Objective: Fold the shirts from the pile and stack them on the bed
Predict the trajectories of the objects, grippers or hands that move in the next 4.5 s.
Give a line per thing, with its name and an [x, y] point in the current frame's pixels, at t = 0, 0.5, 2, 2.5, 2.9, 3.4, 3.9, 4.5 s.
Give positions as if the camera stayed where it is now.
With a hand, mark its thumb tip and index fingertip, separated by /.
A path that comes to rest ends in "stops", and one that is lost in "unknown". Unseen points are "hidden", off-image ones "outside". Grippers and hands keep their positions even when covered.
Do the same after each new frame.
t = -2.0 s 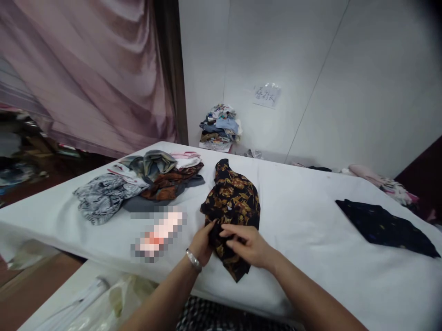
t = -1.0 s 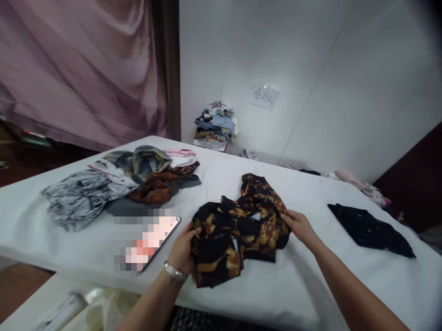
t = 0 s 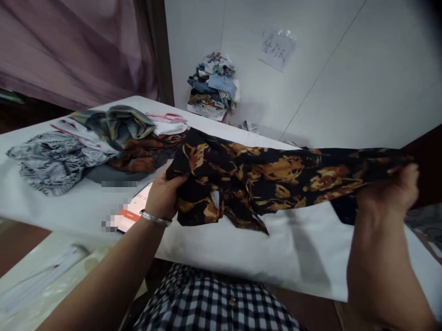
black shirt with gold floral print: [266, 179] [260, 178] [269, 189] [257, 190] [255, 189] [257, 190] [259, 191] [262, 191]
left hand: [191, 177]/[184, 165] [200, 137]/[199, 138] [307, 54]/[310, 54] [233, 182]/[236, 177] [213, 176]/[213, 173] [209, 188]/[211, 186] [205, 184]/[205, 187] [241, 191]/[239, 194]

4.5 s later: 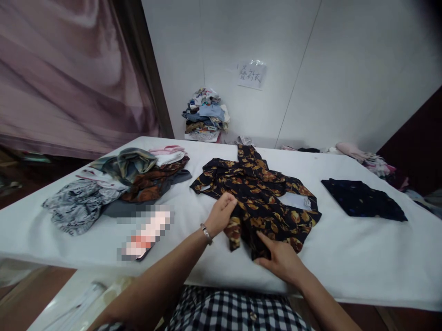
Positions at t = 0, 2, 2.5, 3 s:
black shirt with gold floral print: [257, 198] [241, 167] [260, 137] [247, 201]
right hand: [259, 257]/[257, 236] [314, 165]/[307, 163] [363, 147]/[353, 139] [339, 251]/[335, 259]

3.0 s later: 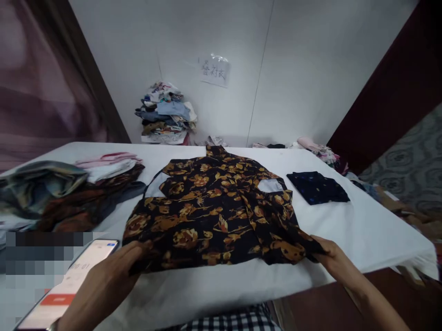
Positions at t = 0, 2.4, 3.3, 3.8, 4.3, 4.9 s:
black shirt with gold floral print: [214, 211] [221, 208] [223, 206] [225, 205] [227, 204] [212, 203]
left hand: [140, 264]/[148, 259] [162, 222]/[152, 220] [197, 190]/[194, 189] [242, 178]/[241, 177] [250, 158]/[254, 153] [253, 204]/[254, 194]
right hand: [305, 247]/[302, 256] [299, 205]/[301, 199] [282, 203]/[278, 201] [283, 206]/[281, 205] stops

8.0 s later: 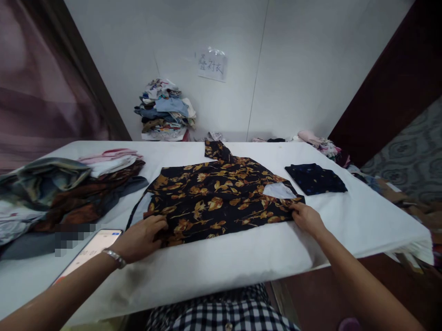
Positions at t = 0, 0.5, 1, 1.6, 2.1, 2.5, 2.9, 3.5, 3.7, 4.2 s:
black shirt with gold floral print: [214, 200] [207, 197] [208, 196] [209, 190] [203, 194] [206, 193] [204, 191] stops
right hand: [294, 211]/[287, 208] [276, 205]/[273, 203] [276, 210]/[273, 205] [267, 215]/[265, 203] [284, 218]/[284, 207] [297, 210]/[293, 203] [287, 216]/[282, 210] [292, 215]/[285, 210] [292, 202]/[287, 200] [278, 206]/[282, 206]

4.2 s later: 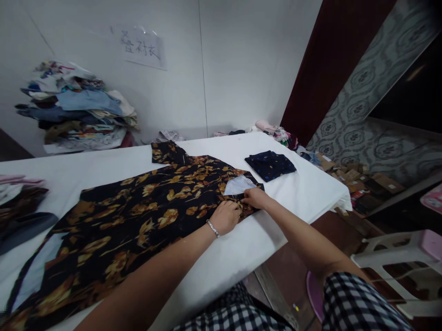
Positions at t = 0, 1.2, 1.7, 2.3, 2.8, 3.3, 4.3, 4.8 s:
black shirt with gold floral print: [151, 213] [149, 213] [151, 210] [154, 212] [181, 213] [178, 214] [173, 215] [169, 216]
left hand: [239, 216]/[242, 216] [243, 211]/[244, 205] [238, 201]/[240, 202] [224, 211]/[227, 202] [170, 223]/[165, 210] [115, 239]/[109, 228] [120, 231]/[113, 221] [118, 230]/[111, 221]
right hand: [243, 202]/[246, 200] [247, 184]/[241, 184] [260, 187]/[255, 186] [254, 210]/[245, 206] [231, 216]/[229, 203] [230, 213]/[226, 202] [182, 159]/[185, 158] [187, 133]/[190, 135]

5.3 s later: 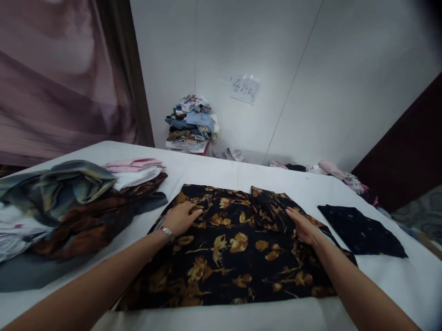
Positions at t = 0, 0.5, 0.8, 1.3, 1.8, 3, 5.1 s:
black shirt with gold floral print: [235, 246] [240, 246] [240, 242] [247, 254] [252, 260] [233, 255] [252, 256]
left hand: [199, 211]/[199, 208] [201, 186]/[203, 187] [199, 184]/[201, 183] [196, 215]/[201, 214] [188, 224]/[193, 222] [208, 210]/[223, 225] [173, 223]/[169, 212]

